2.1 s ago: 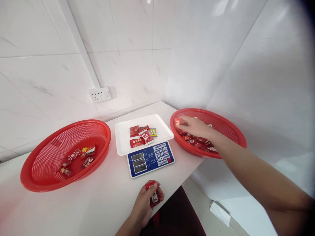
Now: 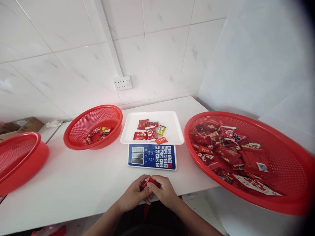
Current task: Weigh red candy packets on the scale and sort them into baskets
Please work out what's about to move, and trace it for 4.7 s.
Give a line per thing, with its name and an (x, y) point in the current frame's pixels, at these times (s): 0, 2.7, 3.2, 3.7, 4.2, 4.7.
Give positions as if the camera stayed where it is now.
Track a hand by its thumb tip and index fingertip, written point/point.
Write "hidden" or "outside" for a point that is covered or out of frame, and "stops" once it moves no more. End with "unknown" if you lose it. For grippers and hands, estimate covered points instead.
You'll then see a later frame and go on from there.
red plastic mesh basket: (94, 127) hidden outside stops
red plastic mesh basket: (19, 161) (19, 161) (64, 136) (82, 127) (80, 126) (87, 132)
red candy packet with white label: (149, 184) (144, 180) stops
right hand: (148, 182)/(147, 187) (147, 176)/(147, 181) stops

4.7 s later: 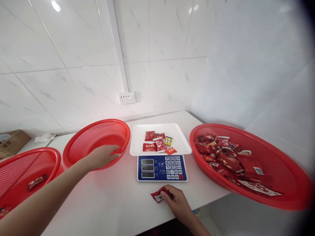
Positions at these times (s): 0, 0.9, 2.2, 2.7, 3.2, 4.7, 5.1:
small orange-red candy packet: (171, 151) (171, 151) (171, 151) (171, 151) (171, 151) (173, 149) (163, 145)
left hand: (120, 151)/(119, 149) (135, 139)/(136, 135) (152, 144)/(158, 142) (147, 140)/(147, 131) (140, 134)/(144, 134) (174, 147)/(172, 145) (163, 147)/(164, 145)

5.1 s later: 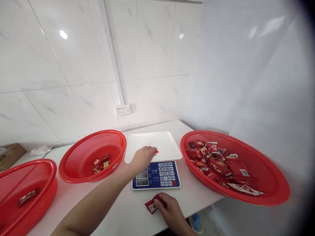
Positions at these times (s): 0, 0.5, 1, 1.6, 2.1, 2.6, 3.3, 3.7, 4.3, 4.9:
red candy packet with white label: (152, 206) (153, 202) (156, 186) (99, 164) stops
red candy packet with dark emblem: hidden hidden hidden hidden hidden hidden (182, 149) (143, 185) (147, 193) (139, 186)
left hand: (154, 153)/(156, 152) (139, 180)/(141, 171) (140, 183)/(145, 190) (140, 185)/(143, 190) (146, 193)/(149, 193) (147, 194)/(150, 193) (142, 187)/(146, 187) (139, 189)/(146, 183) (141, 188)/(147, 186) (136, 185)/(142, 185)
right hand: (155, 198)/(155, 206) (157, 196)/(156, 202) (155, 184)/(156, 190) (127, 158)/(127, 148) unknown

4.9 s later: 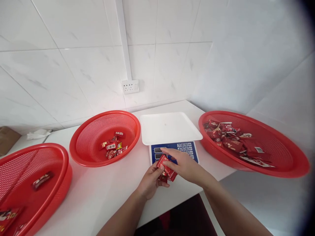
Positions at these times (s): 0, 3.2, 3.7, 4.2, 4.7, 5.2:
red candy packet with dark emblem: (167, 167) (173, 184) (173, 184) (174, 184) (173, 185) (178, 169)
red candy packet with gold lettering: (163, 177) hidden hidden hidden hidden (172, 177)
left hand: (164, 166)/(167, 166) (113, 139)/(111, 134) (106, 141)/(104, 140) (102, 130)/(100, 128) (114, 142)/(114, 135) (184, 181)/(176, 161)
right hand: (165, 160)/(160, 148) (175, 190)/(169, 171) (175, 190)/(169, 172) (175, 190)/(169, 171) (175, 191)/(169, 172) (187, 171)/(182, 155)

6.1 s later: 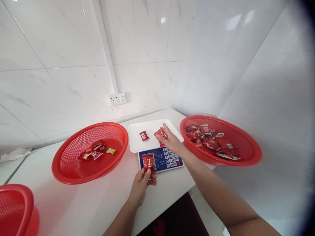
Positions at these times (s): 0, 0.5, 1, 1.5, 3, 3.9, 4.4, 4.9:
red candy packet with gold lettering: (149, 162) (157, 152) (153, 135) stops
gold and dark red candy: hidden hidden hidden hidden hidden (212, 122) (163, 127) (165, 120)
left hand: (151, 169)/(154, 173) (158, 175)/(160, 176) (164, 180)/(167, 181) (168, 185)/(169, 187) (166, 181)/(167, 182) (167, 184)/(168, 184) stops
right hand: (158, 135)/(161, 123) (159, 149)/(155, 149) (172, 171)/(169, 166) (172, 177)/(168, 175) (213, 152)/(213, 143) (203, 125)/(203, 122) (157, 132)/(159, 130) (162, 122)/(161, 119)

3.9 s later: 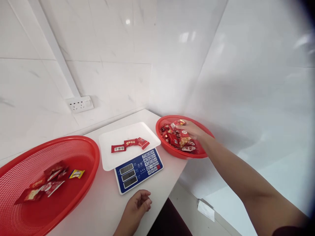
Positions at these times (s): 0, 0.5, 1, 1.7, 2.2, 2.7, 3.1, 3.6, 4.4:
gold and dark red candy: (181, 123) (138, 134) (140, 126) (144, 196) (143, 197) (122, 161) (121, 145) (128, 142) (126, 142)
small bright red candy: hidden hidden hidden hidden (155, 203) (158, 192) (159, 192) (161, 191) (154, 189)
left hand: (149, 198)/(150, 196) (150, 200)/(150, 196) (150, 201)/(150, 197) (150, 198)/(149, 201) (150, 198)/(149, 200) (124, 161)/(121, 159) (127, 146)/(123, 141) (129, 137)/(127, 136) (153, 189)/(153, 187)
right hand: (174, 126)/(174, 123) (132, 141)/(134, 137) (137, 128)/(136, 125) (146, 206)/(139, 184) (151, 205)/(138, 192) (153, 186)/(146, 186) (156, 186)/(148, 186) (157, 185)/(150, 188) (156, 192)/(144, 178)

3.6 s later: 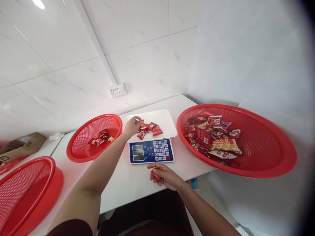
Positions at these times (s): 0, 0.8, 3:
small bright red candy: (156, 176) (151, 171) (148, 178)
left hand: (143, 122)/(142, 120) (149, 170)/(152, 169) (145, 173)/(149, 174)
right hand: (152, 169)/(149, 168) (149, 174)/(148, 159) unknown

